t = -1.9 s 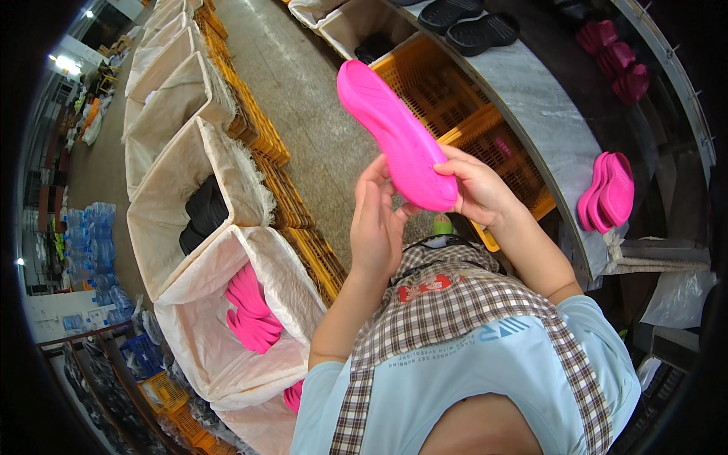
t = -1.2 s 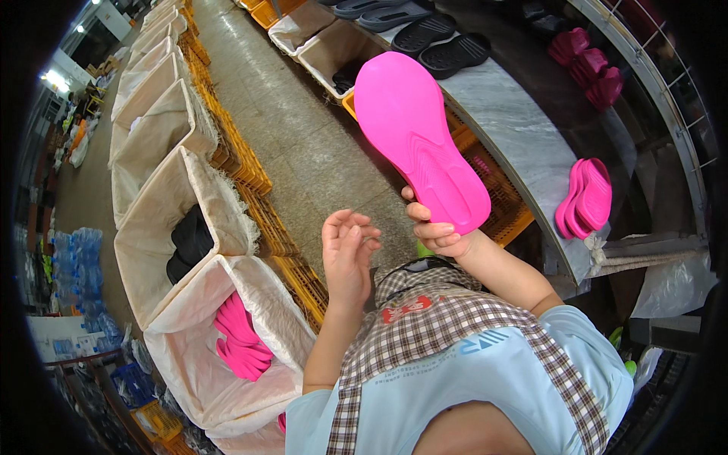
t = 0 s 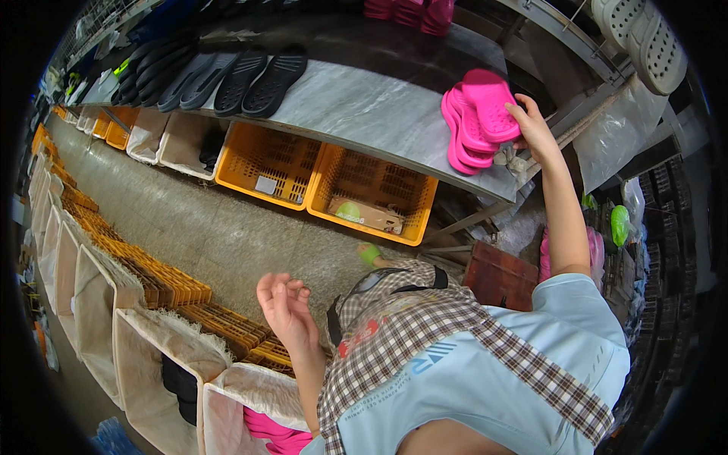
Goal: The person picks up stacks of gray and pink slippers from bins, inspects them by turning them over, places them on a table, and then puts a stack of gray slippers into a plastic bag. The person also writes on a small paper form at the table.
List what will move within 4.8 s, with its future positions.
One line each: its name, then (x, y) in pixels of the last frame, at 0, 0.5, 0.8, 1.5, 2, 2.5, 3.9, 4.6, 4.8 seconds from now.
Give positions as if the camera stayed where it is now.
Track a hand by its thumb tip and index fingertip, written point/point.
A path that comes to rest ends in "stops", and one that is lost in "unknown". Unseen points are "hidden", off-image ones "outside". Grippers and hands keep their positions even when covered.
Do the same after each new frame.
stack of pink slipper soles: (438, 16) (438, 16) (438, 16) (449, 24) (446, 37) (326, 105) (208, 229) (201, 231) (192, 233)
left hand: (278, 285)/(269, 276) (278, 268)/(273, 264) (275, 251)/(270, 249) (293, 226)/(290, 229) (263, 245)/(261, 245) (247, 241)/(234, 225) (187, 238)/(209, 210) (186, 246)/(206, 216) (185, 254)/(200, 225)
right hand: (508, 101)/(513, 97) (486, 62)/(497, 61) (413, 27)/(422, 30) (452, 28)/(448, 30) (440, 53)/(444, 59) (359, 152)/(351, 150) (219, 192)/(224, 176) (222, 215)/(226, 178) (230, 234)/(218, 181)

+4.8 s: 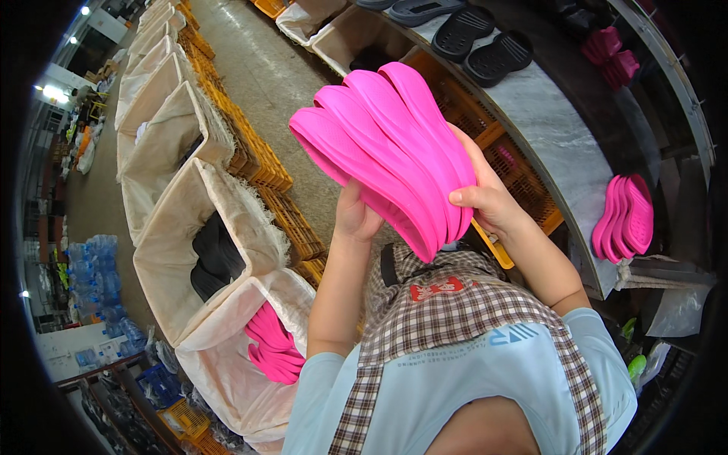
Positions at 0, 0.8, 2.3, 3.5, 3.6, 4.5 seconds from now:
stack of pink slipper soles: (392, 157) (387, 157) (421, 172) (417, 170) (416, 170) (375, 181)
left hand: (352, 164)/(379, 144) (349, 179)/(373, 151) (390, 194)/(389, 163) (379, 176)/(385, 153) (379, 177)/(384, 152) (360, 178)/(374, 155)
right hand: (452, 194)/(442, 124) (456, 214)/(447, 133) (455, 207)/(456, 135) (475, 169)/(465, 134) (479, 167)/(464, 137) (441, 210)/(432, 157)

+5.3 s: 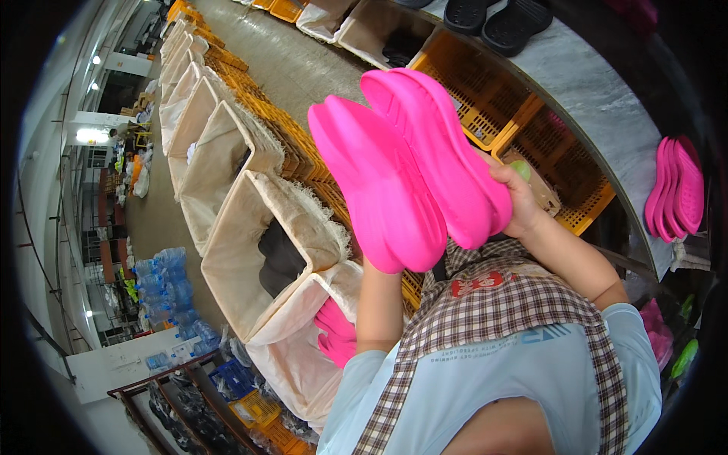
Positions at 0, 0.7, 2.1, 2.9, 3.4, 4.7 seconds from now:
stack of pink slipper soles: (409, 171) (394, 179) (542, 146) (649, 159) (655, 160) hidden
left hand: (375, 180)/(396, 160) (372, 180)/(395, 146) (527, 124)/(520, 95) (648, 133)/(638, 122) (607, 127)/(608, 126) (441, 171)/(432, 163)
right hand: (490, 167)/(457, 151) (523, 164)/(487, 154) (573, 185)/(550, 162) (645, 209)/(623, 185) (610, 221)/(602, 207) (658, 38)/(653, 37)

